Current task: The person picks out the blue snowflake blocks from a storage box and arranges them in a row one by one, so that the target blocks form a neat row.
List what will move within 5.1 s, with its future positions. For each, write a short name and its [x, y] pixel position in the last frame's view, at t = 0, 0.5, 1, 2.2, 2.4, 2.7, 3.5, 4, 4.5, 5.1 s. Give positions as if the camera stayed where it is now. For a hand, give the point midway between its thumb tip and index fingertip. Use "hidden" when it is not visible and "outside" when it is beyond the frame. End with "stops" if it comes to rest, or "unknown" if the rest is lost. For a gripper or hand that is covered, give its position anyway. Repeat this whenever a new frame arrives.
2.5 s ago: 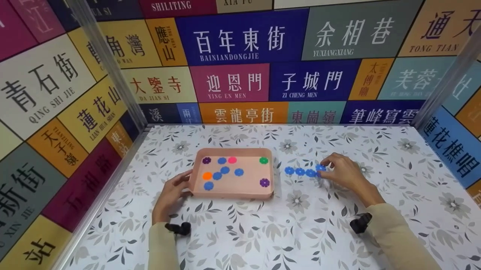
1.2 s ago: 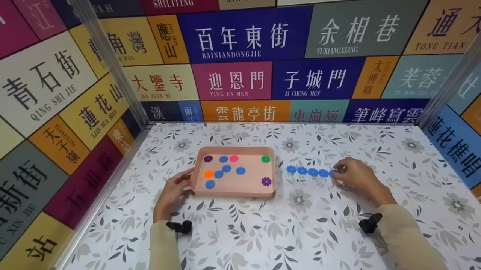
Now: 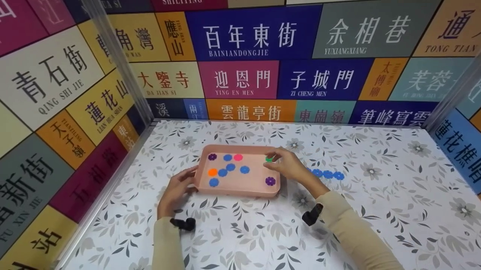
blue snowflake block: [244, 170] [244, 170] [244, 170] [243, 171] [243, 171] [244, 170] [236, 176] [236, 176] [237, 176] [245, 172]
right hand: [270, 157] [256, 160] [250, 162] [248, 168] [247, 167] [248, 167] [243, 168] [241, 174] [242, 173] [248, 170]

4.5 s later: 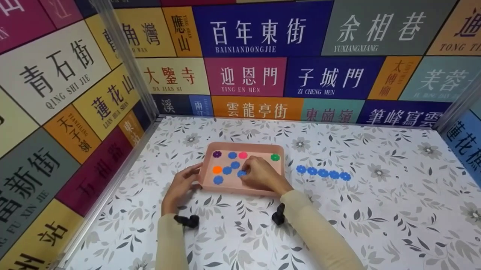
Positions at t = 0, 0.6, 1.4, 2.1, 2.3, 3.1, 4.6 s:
blue snowflake block: [242, 174] [250, 170] [282, 159] [330, 159] [340, 163] [358, 176] hidden
right hand: [247, 171] [253, 168] [287, 158] [336, 157] [345, 162] [362, 174] [325, 147]

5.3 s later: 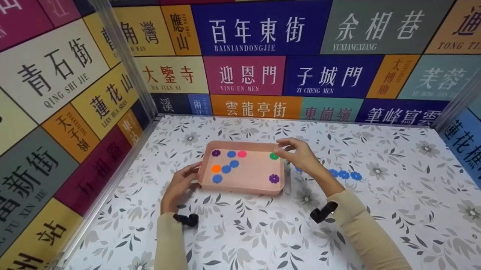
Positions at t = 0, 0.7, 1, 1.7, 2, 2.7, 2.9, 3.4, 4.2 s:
right hand: [280, 143] [246, 143] [238, 142] [237, 146] [238, 143] [236, 150] stops

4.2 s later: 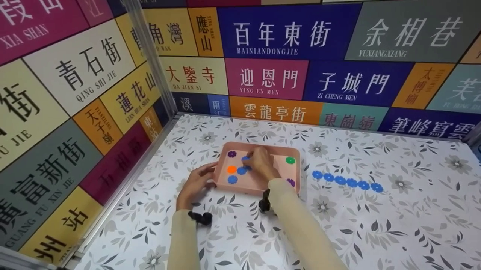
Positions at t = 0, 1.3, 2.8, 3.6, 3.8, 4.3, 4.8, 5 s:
blue snowflake block: [246, 160] [254, 157] [327, 161] [373, 163] [381, 171] [390, 184] [390, 189] [390, 190]
right hand: [250, 153] [257, 155] [330, 159] [378, 162] [386, 169] [392, 181] [392, 186] [392, 178]

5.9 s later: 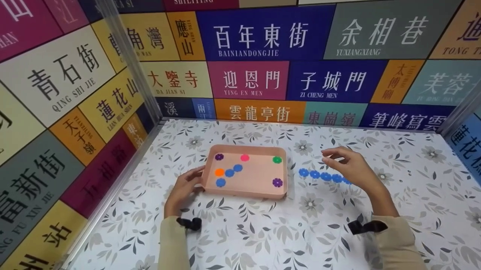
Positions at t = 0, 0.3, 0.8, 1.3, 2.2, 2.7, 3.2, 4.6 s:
right hand: [327, 153] [306, 147] [274, 148] [250, 157] [242, 163] [241, 166] stops

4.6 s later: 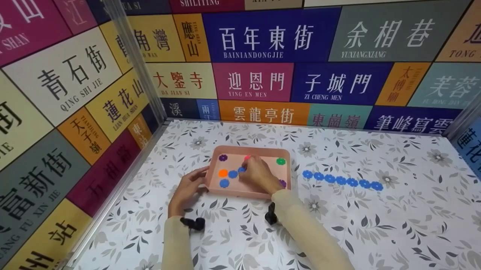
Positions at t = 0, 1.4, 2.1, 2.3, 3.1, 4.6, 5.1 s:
blue snowflake block: [242, 170] [282, 162] [332, 164] [347, 167] [387, 181] [392, 189] [392, 189]
right hand: [246, 170] [286, 161] [335, 162] [351, 165] [388, 177] [342, 157] [297, 158]

